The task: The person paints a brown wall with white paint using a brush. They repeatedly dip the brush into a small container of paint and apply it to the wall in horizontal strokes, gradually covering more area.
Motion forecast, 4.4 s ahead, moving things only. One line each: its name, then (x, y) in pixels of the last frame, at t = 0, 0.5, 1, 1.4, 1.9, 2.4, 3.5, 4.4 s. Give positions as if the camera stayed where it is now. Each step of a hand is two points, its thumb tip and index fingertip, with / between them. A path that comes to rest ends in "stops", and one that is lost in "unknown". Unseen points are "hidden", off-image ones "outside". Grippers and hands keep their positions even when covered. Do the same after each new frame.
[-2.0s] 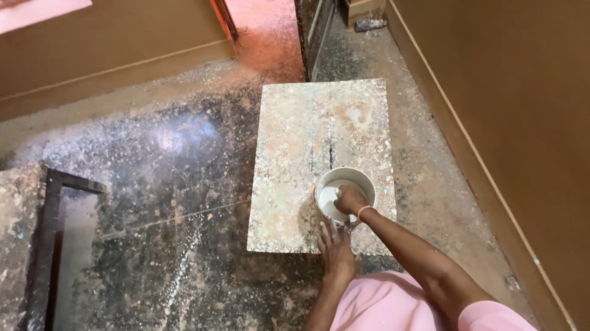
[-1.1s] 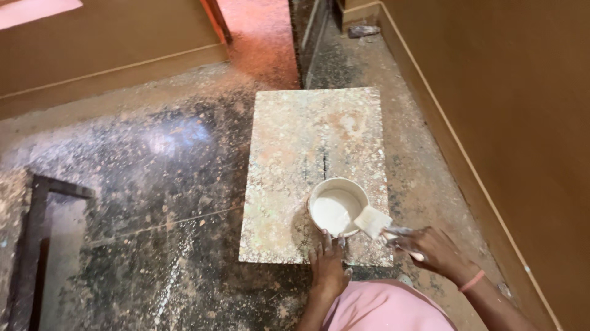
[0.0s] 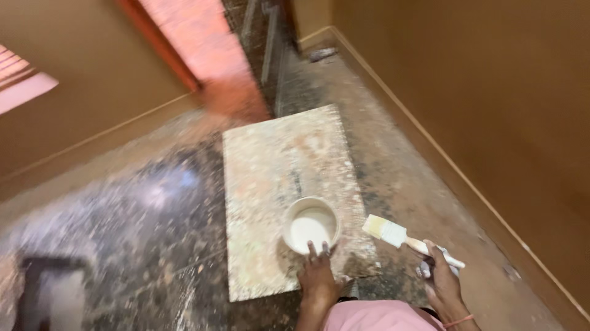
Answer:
paintbrush with pale wooden handle: (408, 241) (570, 291) outside outside outside outside outside outside
left hand: (346, 283)/(321, 244) (456, 287)/(447, 231) (584, 303)/(588, 242) outside outside (579, 120)/(579, 101) outside outside
right hand: (431, 246)/(425, 245) outside outside outside outside outside outside outside

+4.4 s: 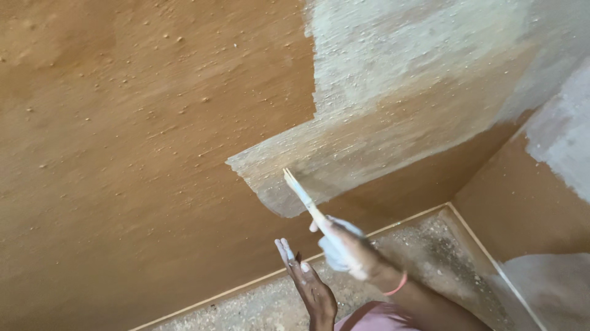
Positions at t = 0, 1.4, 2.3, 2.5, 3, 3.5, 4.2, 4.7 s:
paintbrush with pale wooden handle: (316, 214) (509, 137) (485, 130) (510, 138) (485, 153) (393, 180) (486, 156) (387, 195)
left hand: (302, 262)/(284, 240) (356, 247)/(326, 223) (414, 256)/(377, 229) (412, 255)/(377, 229) (401, 257)/(368, 230) (375, 257)/(348, 234) (372, 253)/(346, 227) (380, 242)/(355, 217)
right hand: (330, 221)/(315, 230) (514, 144)/(491, 144) (498, 134)/(467, 140) (530, 146)/(496, 148) (502, 158)/(471, 159) (407, 187)/(387, 194) (494, 158)/(469, 157) (402, 199)/(383, 207)

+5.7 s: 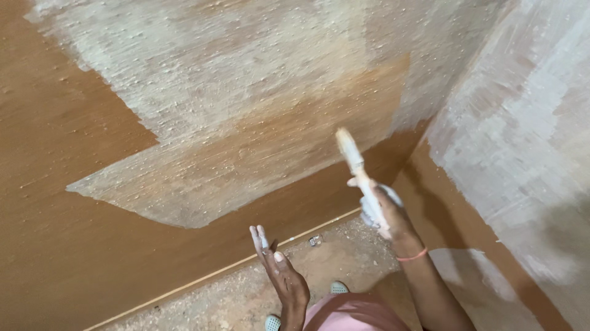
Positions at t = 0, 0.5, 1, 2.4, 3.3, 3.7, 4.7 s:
paintbrush with pale wooden handle: (361, 177) (320, 175) (409, 152) (272, 201) (279, 216) (281, 201) (313, 184)
left hand: (276, 255)/(260, 227) (271, 258)/(256, 231) (250, 253)/(238, 227) (224, 255)/(218, 229) (220, 267)/(216, 238) (219, 270)/(214, 241) (239, 253)/(231, 228)
right hand: (375, 182)/(352, 181) (335, 179)/(313, 183) (415, 156)/(396, 159) (281, 210)/(273, 212) (287, 226)/(278, 224) (287, 203)/(274, 204) (321, 187)/(307, 189)

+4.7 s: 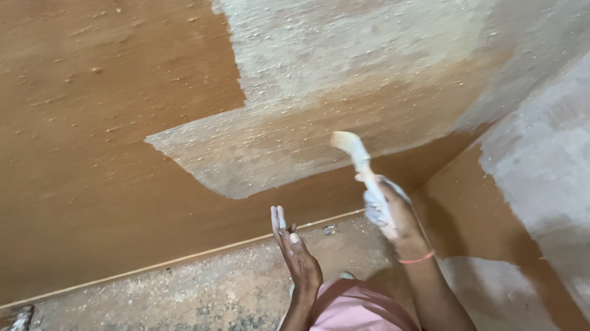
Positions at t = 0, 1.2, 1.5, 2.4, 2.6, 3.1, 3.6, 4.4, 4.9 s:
paintbrush with pale wooden handle: (367, 175) (376, 162) (358, 160) (470, 128) (465, 135) (369, 173) (315, 179) outside outside
left hand: (291, 234)/(280, 208) (297, 226)/(283, 203) (299, 228)/(285, 203) (305, 230)/(292, 204) (309, 230)/(296, 203) (296, 262)/(280, 237) outside/(235, 325) outside outside
right hand: (377, 179)/(359, 179) (383, 173)/(366, 170) (379, 164)/(356, 173) (488, 128)/(475, 139) (476, 149)/(456, 144) (385, 174)/(365, 179) (319, 182)/(309, 184) outside outside

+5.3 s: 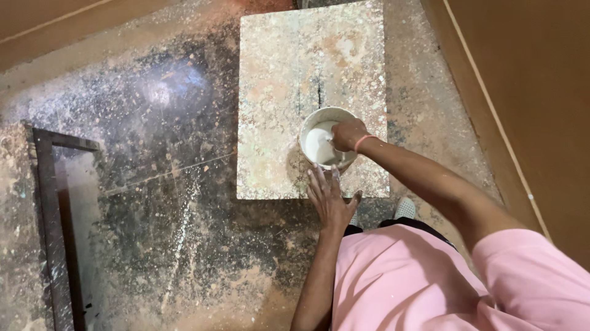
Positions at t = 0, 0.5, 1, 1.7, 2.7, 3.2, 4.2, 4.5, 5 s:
paintbrush with pale wooden handle: (330, 145) (379, 144) (381, 149) (406, 182) outside outside outside outside outside
left hand: (359, 196)/(331, 166) (354, 198)/(330, 167) (353, 198)/(328, 165) (348, 197)/(318, 165) outside outside outside outside outside
right hand: (334, 142)/(338, 139) (395, 148)/(384, 146) (389, 154)/(389, 158) (415, 187)/(412, 201) outside outside outside outside outside

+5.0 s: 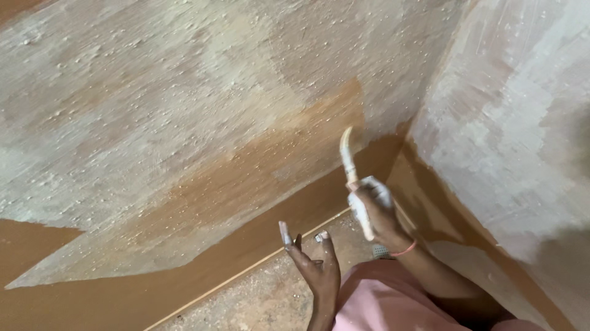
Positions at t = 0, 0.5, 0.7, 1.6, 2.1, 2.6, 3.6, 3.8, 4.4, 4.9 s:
paintbrush with pale wooden handle: (353, 182) (362, 174) (399, 171) (388, 157) (349, 155) (324, 168) (340, 186) (375, 178) (356, 176) (322, 199)
left hand: (324, 236)/(282, 223) (265, 257)/(242, 236) (256, 258)/(236, 236) (263, 261)/(244, 237) (262, 267)/(245, 240) (263, 267)/(246, 242) (297, 225)/(274, 203) (294, 229)/(271, 208) (261, 247)/(242, 233) (256, 250)/(238, 236)
right hand: (353, 189)/(351, 191) (368, 179)/(358, 183) (405, 177)/(396, 177) (391, 162)/(379, 164) (366, 153)/(352, 154) (326, 173)/(327, 180) (343, 190)/(344, 196) (378, 184)/(371, 187) (360, 180)/(355, 179) (324, 200)/(321, 202)

